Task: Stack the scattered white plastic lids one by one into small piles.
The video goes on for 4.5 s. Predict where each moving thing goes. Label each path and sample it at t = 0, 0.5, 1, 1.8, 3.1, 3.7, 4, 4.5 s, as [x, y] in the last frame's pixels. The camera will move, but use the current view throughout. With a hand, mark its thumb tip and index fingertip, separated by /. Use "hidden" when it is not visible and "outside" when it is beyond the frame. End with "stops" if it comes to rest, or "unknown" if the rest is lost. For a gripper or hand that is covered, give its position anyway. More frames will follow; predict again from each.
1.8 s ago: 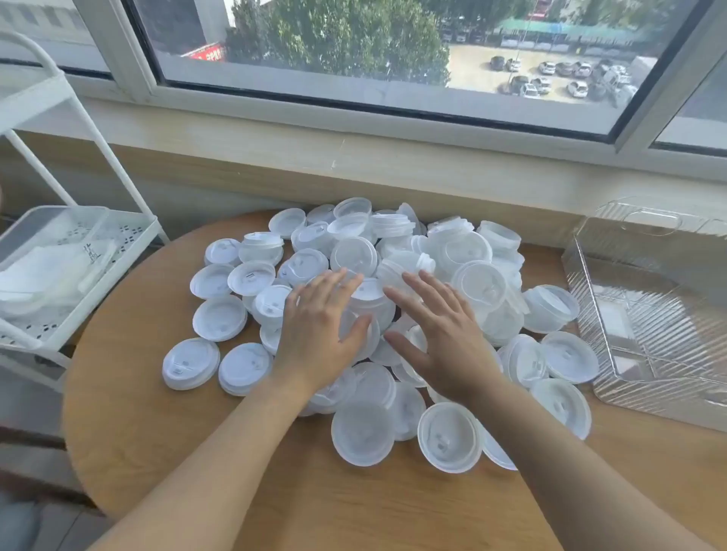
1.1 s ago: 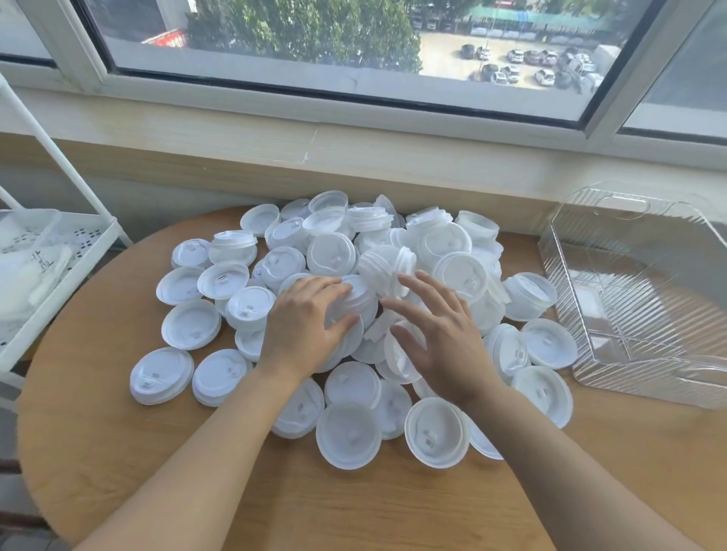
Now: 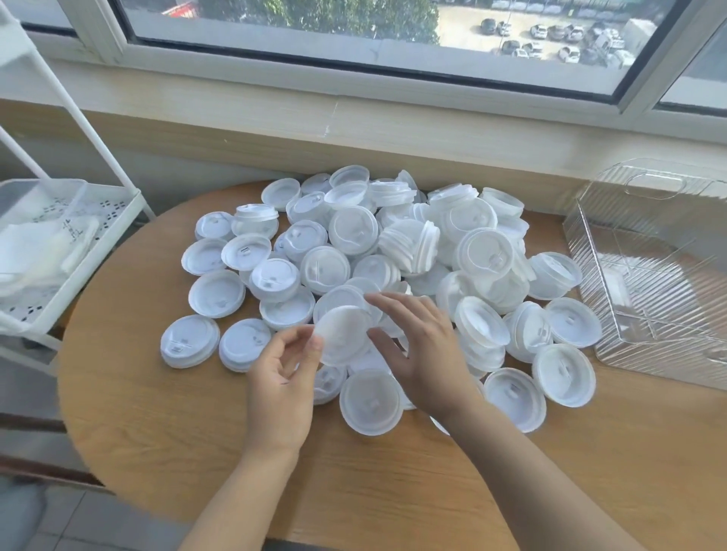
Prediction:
white plastic lid stack: [342, 335] [346, 356] [339, 334] [378, 337] [360, 347] [370, 351] [373, 357] [367, 361]
white plastic lid: hidden hidden [400, 307] [380, 334] hidden hidden hidden hidden
white plastic lid: hidden hidden hidden [432, 316] [428, 309] [374, 347] [376, 353] [367, 358]
left hand: [316, 337]/[314, 328] [326, 356]/[335, 331] [319, 342]/[322, 312] [342, 335]/[352, 310] [340, 357]/[338, 318] [338, 350]/[345, 317] [346, 362]/[344, 323] [339, 370]/[342, 331]
right hand: [372, 327]/[370, 296] [373, 334]/[364, 319] [408, 310]/[407, 310] [400, 359]/[397, 360] [424, 348]/[416, 334] [387, 380]/[374, 373] [393, 363]/[392, 327] [399, 359]/[397, 331]

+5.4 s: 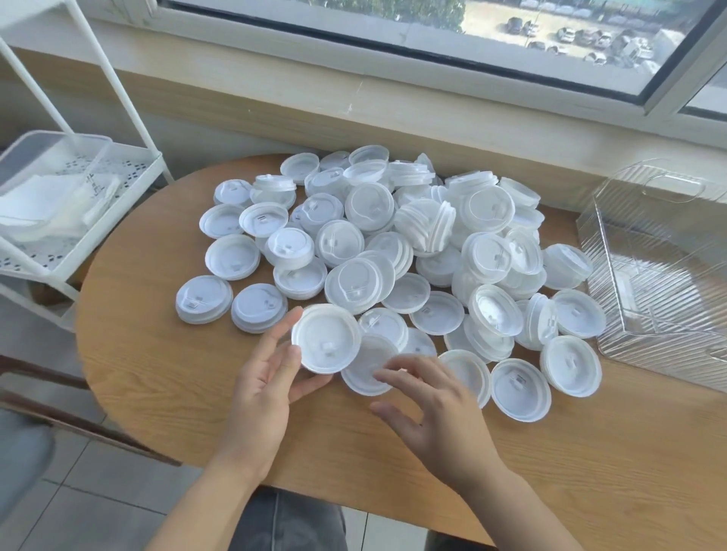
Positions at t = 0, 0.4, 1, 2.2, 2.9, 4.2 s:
white plastic lid stack: [326, 339] [322, 342] [322, 341] [352, 352] [349, 349] [339, 310]
white plastic lid: [369, 366] [372, 366] [372, 330] [351, 351] [348, 347] hidden
left hand: [296, 348]/[303, 313] [292, 352]/[299, 317] [294, 349]/[300, 314] [326, 363]/[331, 322] [322, 359]/[327, 319] [320, 323]/[316, 286]
right hand: [374, 401]/[374, 375] [393, 403]/[380, 396] [385, 364]/[383, 363] [374, 362]/[376, 333] [382, 343]/[378, 332] [392, 281]/[398, 273]

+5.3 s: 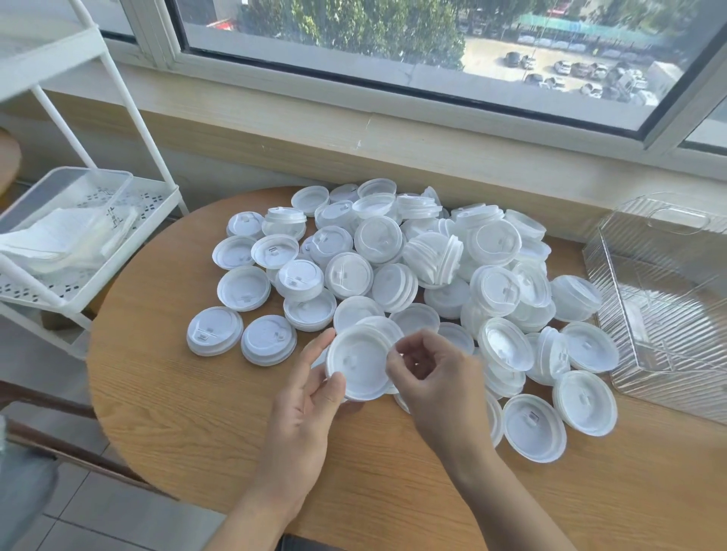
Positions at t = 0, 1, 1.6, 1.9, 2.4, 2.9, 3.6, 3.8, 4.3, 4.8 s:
white plastic lid stack: [360, 364] [333, 363] [340, 360] [360, 367] [371, 383] [366, 394] [359, 366] [371, 369] [376, 380] [375, 396]
white plastic lid: [361, 360] [333, 361] hidden hidden hidden hidden hidden hidden hidden hidden
white plastic lid: [381, 335] [381, 335] [385, 339] [363, 366] [371, 382] [366, 393] hidden hidden hidden hidden
white plastic lid: [416, 322] [416, 322] [416, 322] [416, 322] [416, 322] [416, 322] [432, 321] [415, 335] [379, 375] [375, 395]
left hand: [343, 373]/[338, 330] [313, 376]/[309, 335] [316, 368]/[319, 328] [340, 377]/[341, 335] [350, 382]/[350, 346] [340, 404]/[343, 361] [334, 373]/[332, 337] [346, 372]/[346, 338] [346, 376]/[359, 353] [343, 398]/[348, 350]
right hand: [393, 355]/[395, 357] [396, 353]/[391, 335] [402, 335]/[400, 330] [388, 359]/[384, 351] [410, 367]/[390, 346] [408, 372]/[393, 353] [433, 356]/[426, 347] [430, 366]/[424, 362] [386, 415]/[374, 407] [411, 387]/[398, 351]

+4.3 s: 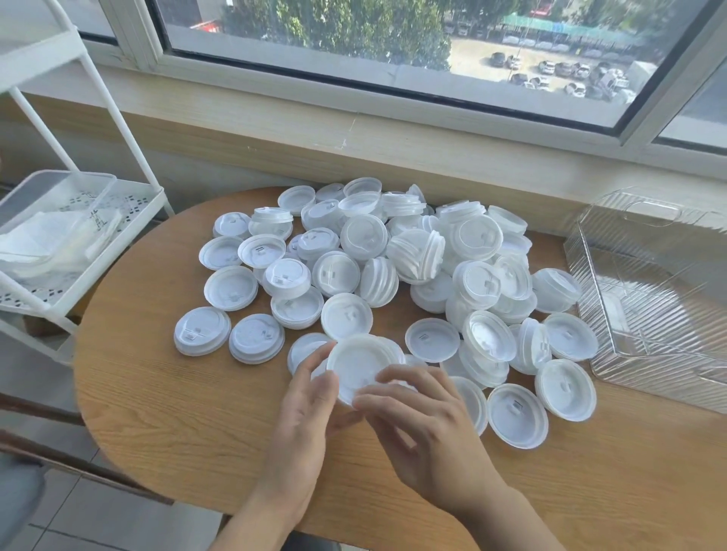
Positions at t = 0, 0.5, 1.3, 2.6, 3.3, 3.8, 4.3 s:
white plastic lid stack: [361, 373] [360, 388] [325, 385] [315, 362] [334, 359] [340, 362] [352, 372]
white plastic lid: [363, 367] [359, 386] [322, 381] hidden hidden hidden hidden
white plastic lid: [346, 317] [346, 317] [346, 317] [390, 332] [399, 319] [368, 354] [355, 369]
left hand: [332, 369]/[345, 347] [329, 391]/[333, 344] [296, 373]/[310, 347] [290, 367]/[293, 328] [313, 361]/[315, 324] [317, 358]/[329, 324] [323, 372]/[330, 332]
right hand: [372, 407]/[360, 399] [395, 378]/[382, 343] [361, 363]/[343, 347] [407, 318]/[411, 314] [430, 307]/[428, 314] [395, 338]/[398, 348] [378, 356]/[375, 331]

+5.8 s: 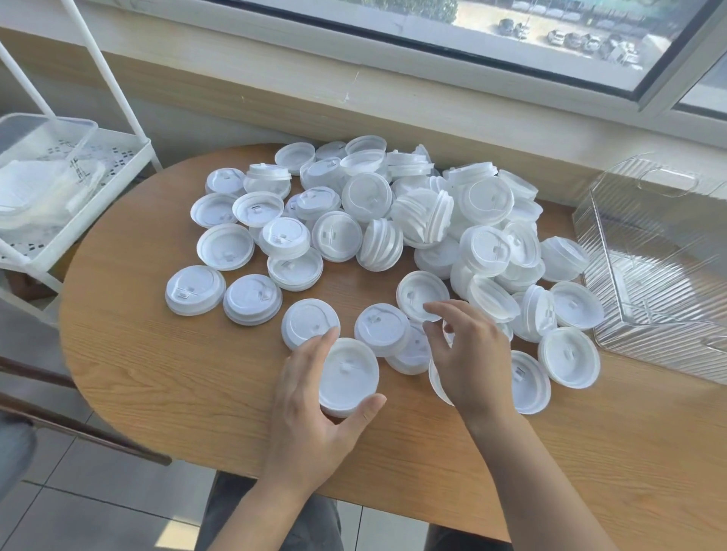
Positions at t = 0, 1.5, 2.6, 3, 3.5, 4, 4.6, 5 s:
white plastic lid stack: [345, 377] [336, 363] stops
white plastic lid: [423, 295] [345, 315] [342, 288] [342, 288] [342, 288] [342, 288] [335, 309] [328, 349]
white plastic lid: [382, 328] [382, 328] [382, 328] [382, 328] [383, 316] [375, 314] [383, 321] [388, 326]
left hand: [381, 392]/[337, 328] [357, 358]/[322, 285] [340, 381]/[321, 326] [338, 384]/[321, 328] [360, 397]/[318, 323] [352, 394]/[315, 329] [342, 382]/[307, 326] [339, 381]/[304, 320]
right hand: [433, 324]/[429, 310] [366, 351]/[360, 354] [360, 364]/[364, 323] [358, 369]/[366, 329] [366, 310]/[360, 295] [360, 310]/[360, 303] [348, 338]/[346, 338] [352, 372]/[344, 359]

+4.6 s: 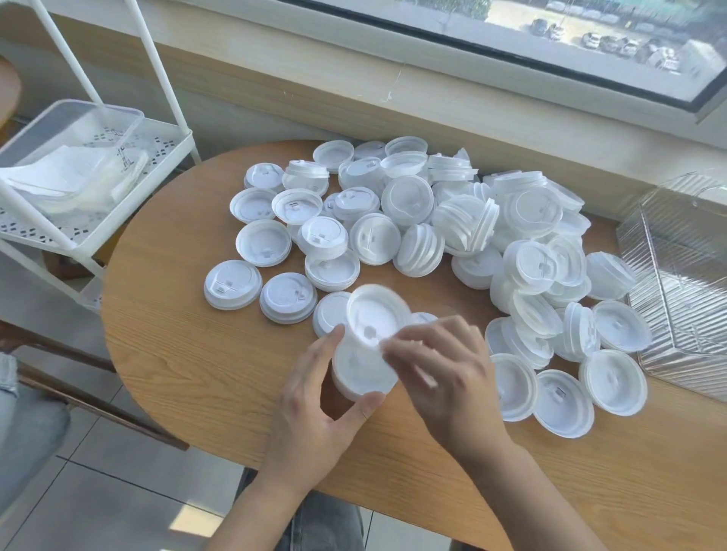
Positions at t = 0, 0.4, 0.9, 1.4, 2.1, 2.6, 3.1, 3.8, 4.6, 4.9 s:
white plastic lid: [378, 316] [368, 355] [368, 358] [391, 371] hidden hidden hidden hidden hidden hidden
white plastic lid: [508, 387] [508, 387] [508, 387] [508, 387] [410, 364] [399, 370] stops
white plastic lid: [562, 403] [562, 403] [562, 403] [562, 403] [562, 403] [562, 403] [562, 403] [562, 403] [557, 394] [439, 367]
left hand: [382, 391]/[347, 330] [381, 390]/[344, 324] [364, 376]/[343, 327] [397, 407]/[365, 337] [408, 417]/[370, 341] [403, 417]/[367, 340] [380, 387]/[369, 336] [388, 392]/[374, 337] [400, 405]/[375, 335] [397, 401]/[368, 335]
right hand: [391, 346]/[389, 346] [392, 381]/[383, 367] [388, 370]/[398, 332] [476, 398]/[492, 380] [418, 400]/[417, 400] [419, 397]/[414, 400] [418, 379]/[418, 335] [436, 399]/[448, 348] [552, 420]/[553, 417] [450, 403]/[447, 401]

